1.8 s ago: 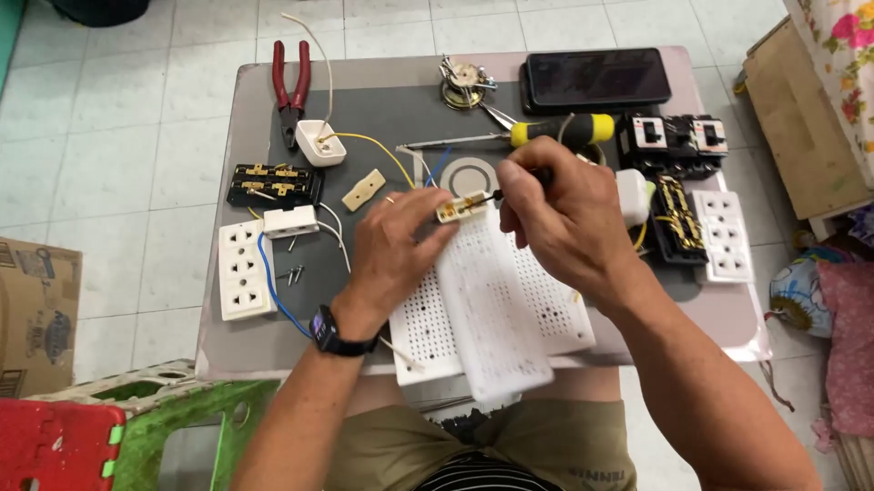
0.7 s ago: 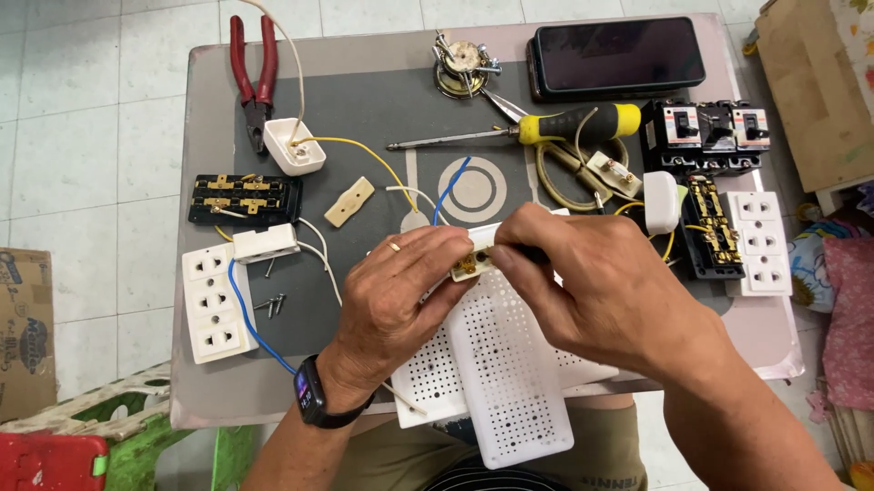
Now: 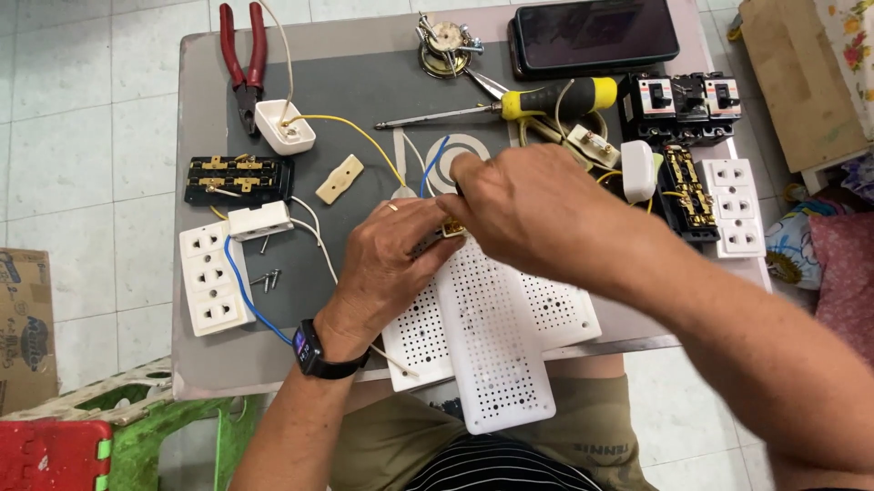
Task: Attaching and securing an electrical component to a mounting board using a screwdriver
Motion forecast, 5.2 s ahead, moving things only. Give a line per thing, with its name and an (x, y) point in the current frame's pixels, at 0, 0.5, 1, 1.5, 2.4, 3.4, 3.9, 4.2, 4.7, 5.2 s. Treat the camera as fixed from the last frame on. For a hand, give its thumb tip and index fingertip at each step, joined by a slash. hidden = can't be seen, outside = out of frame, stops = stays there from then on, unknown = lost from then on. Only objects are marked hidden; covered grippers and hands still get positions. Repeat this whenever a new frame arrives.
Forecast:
cream socket with brass contacts and blue and white wires: (456, 225) (453, 226) (454, 228) (440, 232) (450, 232) stops
right hand: (442, 197)/(481, 207) (462, 209)/(469, 209) (465, 211)/(462, 206) (441, 214)/(458, 207) (463, 212)/(451, 196) (467, 206)/(448, 182) (468, 201)/(438, 187) (460, 202)/(433, 193) (456, 196)/(450, 195) (478, 214)/(439, 197)

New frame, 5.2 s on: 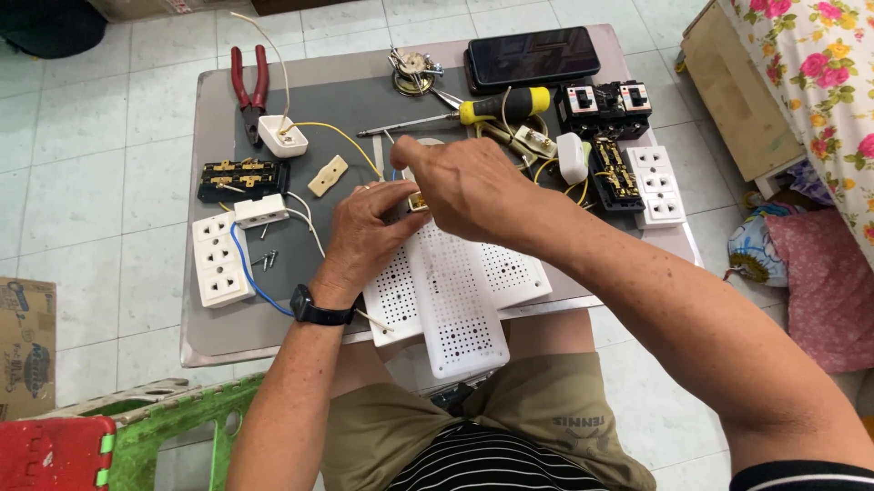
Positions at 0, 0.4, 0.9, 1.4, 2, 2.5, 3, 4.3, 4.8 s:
cream socket with brass contacts and blue and white wires: (419, 200) (417, 201) (419, 200) (417, 201) (419, 200) (421, 199) (422, 197) (414, 183) (403, 136)
small black screwdriver: hidden hidden hidden hidden hidden hidden hidden (422, 277) (477, 241)
narrow translucent perforated mounting board: (452, 288) (452, 288) (452, 288) (452, 288) (452, 288) (452, 288) (452, 288) (432, 283) (434, 258)
left hand: (432, 210)/(428, 192) (431, 211)/(425, 192) (430, 211)/(425, 196) (428, 211)/(423, 194) (427, 213)/(426, 192) (429, 214)/(424, 187) (427, 210)/(422, 187) (419, 196)/(422, 174) (419, 142)/(413, 124)
right hand: (434, 176)/(405, 167) (421, 177)/(398, 167) (418, 159)/(415, 168) (421, 175)/(405, 172) (426, 175)/(401, 157) (434, 169)/(411, 154) (444, 175)/(411, 149) (429, 281)/(409, 265) (478, 273)/(465, 248)

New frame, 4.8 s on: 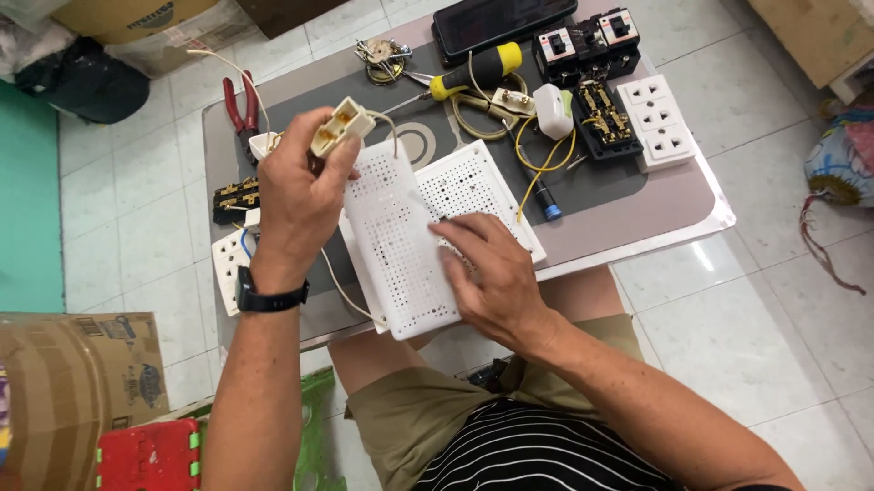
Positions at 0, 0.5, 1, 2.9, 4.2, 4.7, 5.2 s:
cream socket with brass contacts and blue and white wires: (340, 130) (282, 48) (525, 78) (588, 177) stops
small black screwdriver: (440, 218) (443, 170) hidden (596, 322) hidden hidden hidden
narrow translucent perforated mounting board: (402, 241) (425, 262) (437, 245) stops
left hand: (353, 133)/(348, 116) (296, 66)/(288, 44) (544, 108)/(561, 75) unknown
right hand: (446, 249)/(428, 227) (434, 232)/(439, 176) (529, 357)/(502, 347) (584, 332)/(580, 315) unknown

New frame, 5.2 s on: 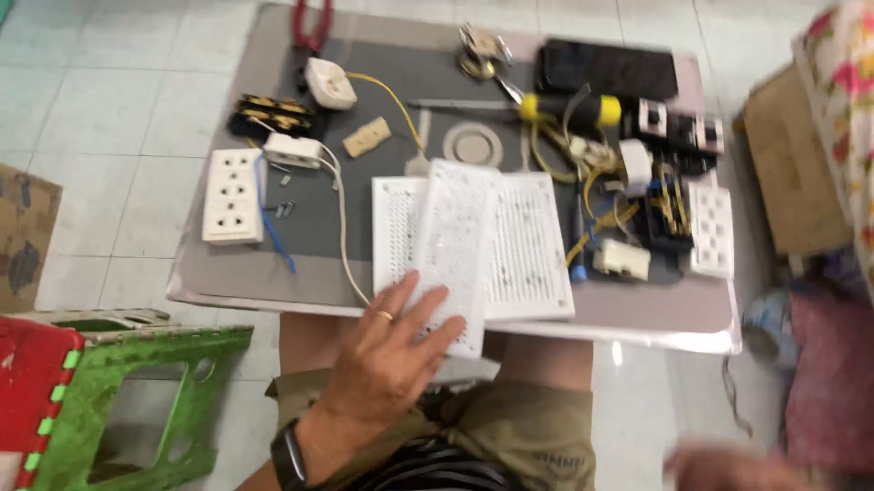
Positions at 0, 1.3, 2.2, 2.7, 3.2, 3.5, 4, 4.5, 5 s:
black circuit breaker with white label: (653, 127) (647, 118) (512, 102) (458, 186) (457, 179) (458, 170) (447, 171) (439, 183) (451, 193)
left hand: (450, 343)/(461, 317) (637, 132)/(675, 92) (510, 121)/(554, 49) (441, 203)/(480, 113) (441, 195)/(471, 106) (441, 185)/(467, 95) (427, 173)/(447, 91) (420, 187)/(433, 101) (433, 203)/(446, 116)
right hand: (728, 424)/(674, 432) (705, 298)/(706, 294) (720, 308)/(712, 296) (552, 333)/(557, 316) (468, 359)/(474, 341) (475, 355)/(481, 343) (484, 345)/(489, 336) stops

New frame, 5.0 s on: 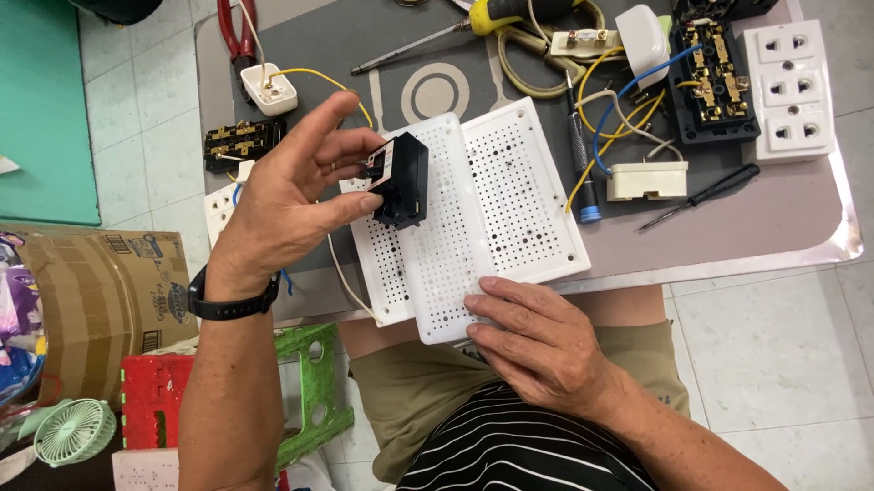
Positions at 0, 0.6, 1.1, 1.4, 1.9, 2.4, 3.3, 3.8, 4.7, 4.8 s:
black circuit breaker with white label: (397, 179) (411, 182) (415, 189) (415, 190) (398, 178) (386, 182) (402, 268) (367, 225) (386, 217) (378, 207)
left hand: (372, 202)/(350, 99) (395, 204)/(390, 112) (402, 213)/(403, 128) (403, 213)/(401, 128) (387, 203)/(368, 115) (378, 203)/(364, 122) (403, 297)/(369, 218) (363, 258)/(318, 176) (377, 251)/(336, 167) (365, 241)/(323, 158)
right hand: (472, 338)/(471, 330) (475, 341)/(474, 330) (475, 342)/(470, 331) (475, 342)/(470, 330) (498, 340)/(502, 319) (486, 333)/(494, 314) (483, 322)/(497, 294) (486, 322)/(498, 294) (489, 327)/(501, 297) (502, 368)/(503, 343)

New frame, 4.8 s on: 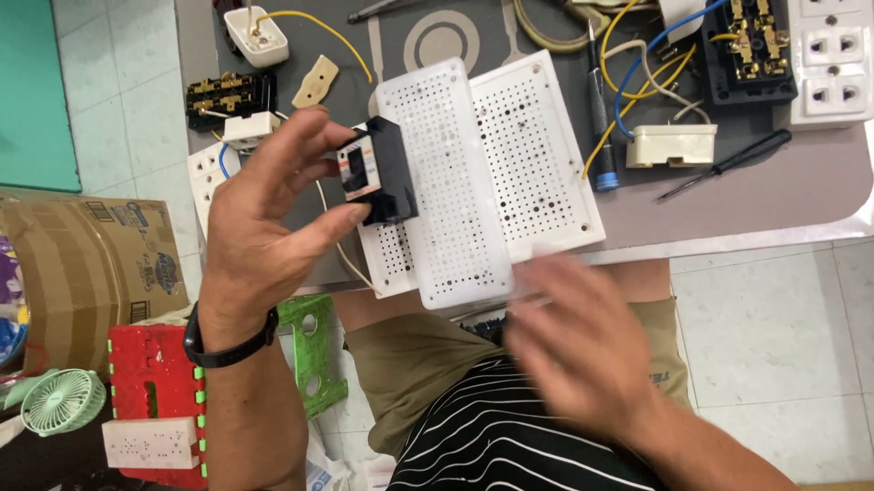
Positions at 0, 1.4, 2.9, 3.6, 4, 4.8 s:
black circuit breaker with white label: (377, 170) (395, 111) (418, 126) (417, 123) (408, 127) (399, 130)
precision screwdriver with blue cap: (599, 121) (599, 121) (599, 121) (599, 121) (599, 121) (577, 157)
left hand: (362, 208)/(315, 112) (369, 130)/(329, 28) (402, 151)/(381, 46) (407, 150)/(382, 49) (404, 159)/(378, 61) (400, 161)/(371, 66)
right hand: (505, 345)/(508, 319) (575, 301)/(563, 284) (574, 312)/(563, 295) (609, 257)/(613, 242) (594, 170)/(623, 201) (580, 208)/(590, 165)

